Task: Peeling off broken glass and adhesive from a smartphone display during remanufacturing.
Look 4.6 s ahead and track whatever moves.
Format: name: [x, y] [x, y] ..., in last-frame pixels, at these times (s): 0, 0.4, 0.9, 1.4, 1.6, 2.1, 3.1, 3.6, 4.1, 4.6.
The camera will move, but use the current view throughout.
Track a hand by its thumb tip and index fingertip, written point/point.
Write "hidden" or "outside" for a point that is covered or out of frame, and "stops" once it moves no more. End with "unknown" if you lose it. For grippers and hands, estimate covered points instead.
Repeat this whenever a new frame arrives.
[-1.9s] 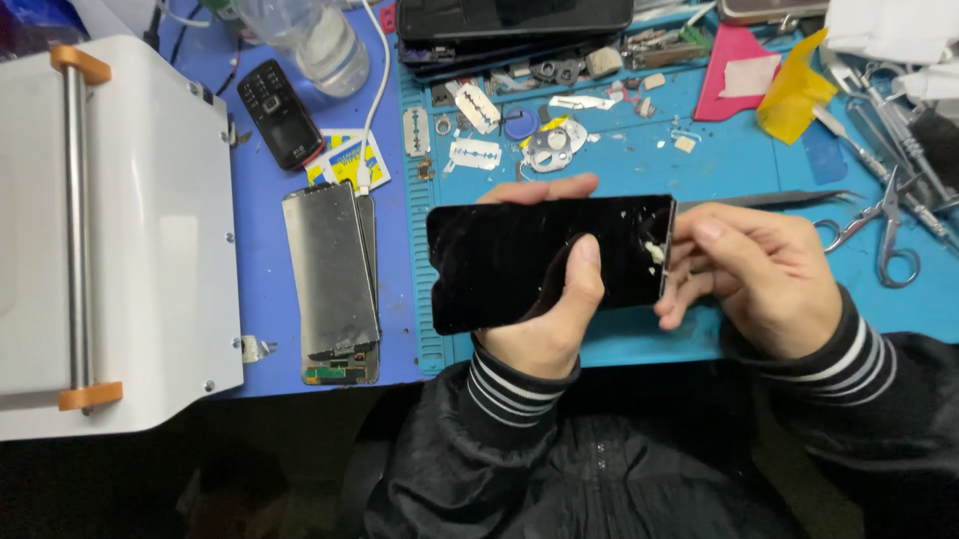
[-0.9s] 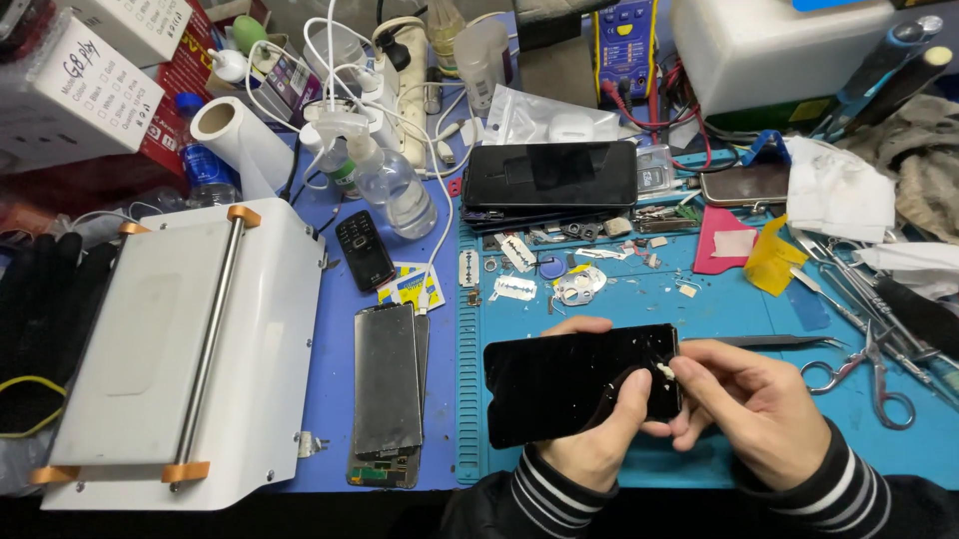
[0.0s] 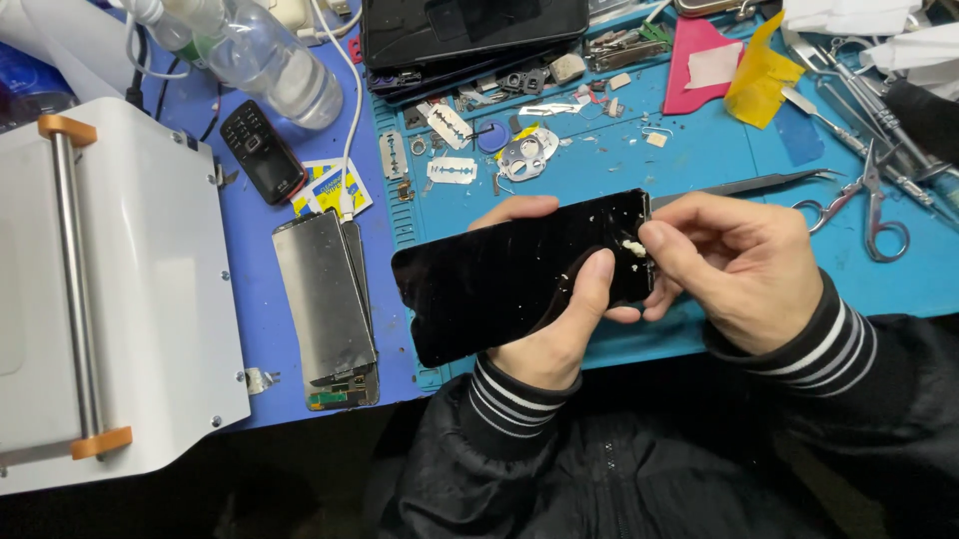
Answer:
black smartphone display: [524, 277] [533, 281] [527, 281] [522, 274] [519, 276] [517, 272] [513, 268] [504, 269] [499, 264] [541, 275]
white adhesive clump: [634, 247] [644, 255] [635, 256] [630, 247] [626, 249] [623, 248] [618, 245] [613, 243] [605, 236] hidden
left hand: [606, 262]/[546, 211] [618, 270]/[561, 217] [602, 263]/[546, 214] [603, 259]/[544, 209] [591, 255]/[536, 209] [596, 257]/[538, 209] [590, 252]/[536, 207] [583, 251]/[525, 207] [573, 248]/[514, 201] [613, 264]/[563, 209]
right hand: [645, 234]/[643, 246] [657, 223]/[654, 258] [670, 241]/[639, 248] [673, 227]/[635, 234] [638, 248]/[627, 239] [637, 239]/[636, 254] [637, 252]/[631, 247] [630, 252]/[623, 241] [627, 264]/[634, 265] [624, 209]/[629, 246]

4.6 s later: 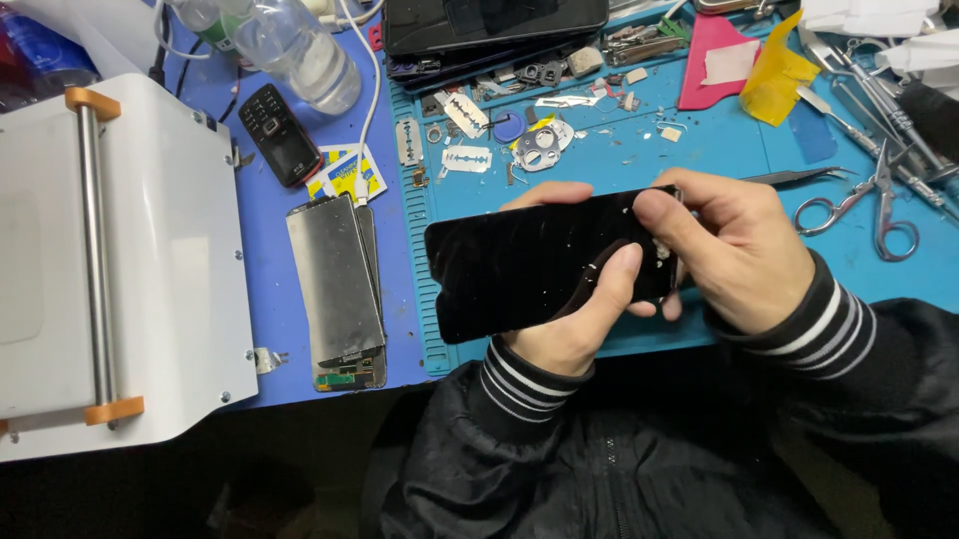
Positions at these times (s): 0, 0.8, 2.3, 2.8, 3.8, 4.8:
black smartphone display: [554, 264] [551, 258] [555, 253] [550, 247] [547, 243] [542, 246]
left hand: [631, 253]/[581, 196] [622, 254]/[583, 195] [626, 281]/[594, 194] [612, 255]/[583, 192] [592, 252]/[586, 193] [604, 247]/[574, 192]
right hand: [642, 199]/[645, 237] [684, 203]/[673, 236] [630, 207]/[640, 213] [624, 254]/[630, 207] [629, 235]/[640, 221] [656, 201]/[659, 214]

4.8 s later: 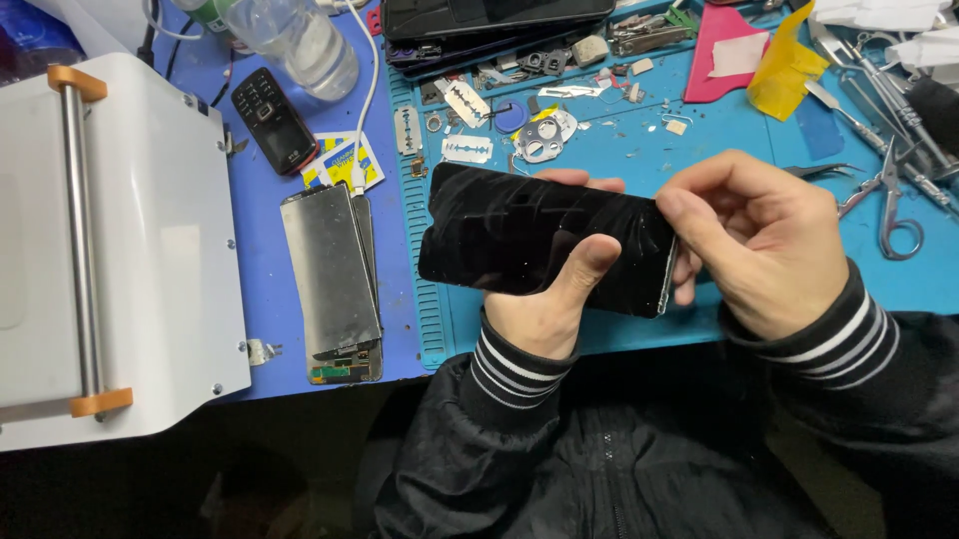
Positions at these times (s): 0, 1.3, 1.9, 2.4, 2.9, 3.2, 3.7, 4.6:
black smartphone display: [547, 240] [600, 218] [597, 220] [596, 213] [600, 220] [601, 212] [596, 215] [647, 147]
left hand: [612, 240]/[580, 186] [556, 219]/[580, 155] [548, 219]/[558, 140] [539, 218]/[544, 135] [550, 218]/[561, 137] [564, 222]/[564, 138] [548, 222]/[561, 137] [681, 320]/[656, 190]
right hand: [663, 197]/[665, 209] [652, 182]/[657, 174] [622, 220]/[640, 179] [614, 268]/[640, 161] [630, 207]/[644, 181] [658, 220]/[654, 153] [648, 296]/[646, 162] [732, 149]/[737, 134]

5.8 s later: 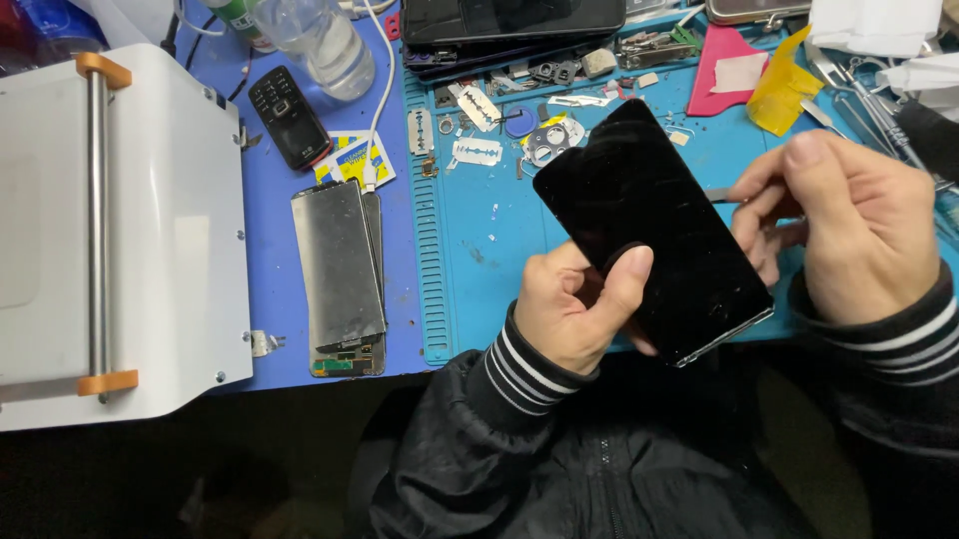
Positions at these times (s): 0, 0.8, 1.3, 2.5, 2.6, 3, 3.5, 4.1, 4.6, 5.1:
black smartphone display: [653, 232] [440, 319] [452, 345] [470, 314] stops
left hand: [647, 260]/[640, 281] [422, 337]/[400, 377] [431, 362]/[410, 391] [449, 327]/[435, 361] [446, 329]/[437, 356] [451, 331]/[435, 363] [456, 332]/[431, 369] [450, 333]/[427, 366] [448, 334]/[439, 362] [450, 330]/[430, 364]
right hand: [791, 137]/[737, 195] [742, 254]/[768, 262] [718, 250]/[706, 261] [663, 224]/[656, 210] [689, 216]/[662, 211] [672, 227]/[655, 230] [701, 254]/[674, 251] [673, 212]/[647, 215] [651, 222]/[617, 234] [670, 287]/[628, 284]

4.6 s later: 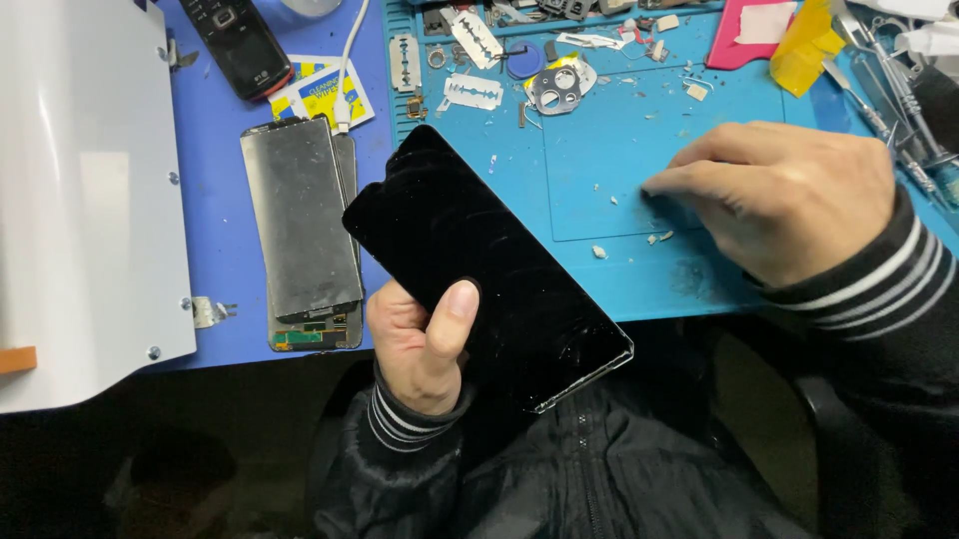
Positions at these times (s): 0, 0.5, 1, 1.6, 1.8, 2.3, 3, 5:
black smartphone display: [485, 269] [486, 267] [488, 267] [482, 270] [479, 273] [442, 287] [437, 292] [470, 163]
small white adhesive crumb: [653, 238] [653, 240] [611, 190] [594, 212] [588, 257] hidden hidden hidden
left hand: [465, 287]/[449, 320] [467, 283]/[438, 322] [466, 284]/[442, 322] [459, 285]/[456, 306] [451, 289]/[456, 303] [404, 291]/[414, 259] [400, 299]/[415, 282] [453, 182]/[441, 217]
right hand: [690, 172]/[651, 185] [703, 245]/[658, 240] [644, 188]/[617, 191] [628, 212]/[600, 215] [625, 254]/[597, 258] [632, 264]/[614, 259] [564, 221]/[553, 222] outside

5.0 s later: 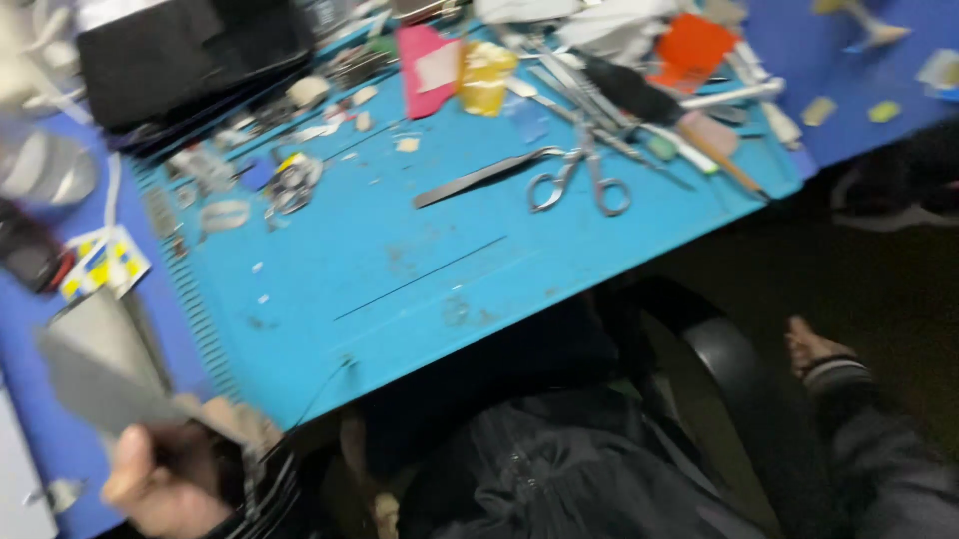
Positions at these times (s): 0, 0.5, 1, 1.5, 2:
black smartphone display: [157, 412] [152, 447] [145, 495] outside outside
black curved tweezers: [482, 175] [482, 175] [482, 175] [482, 175] [479, 93]
right hand: [797, 323]/[795, 334] outside [762, 254]/[756, 244] [333, 259]/[286, 227] [407, 178]/[367, 152]

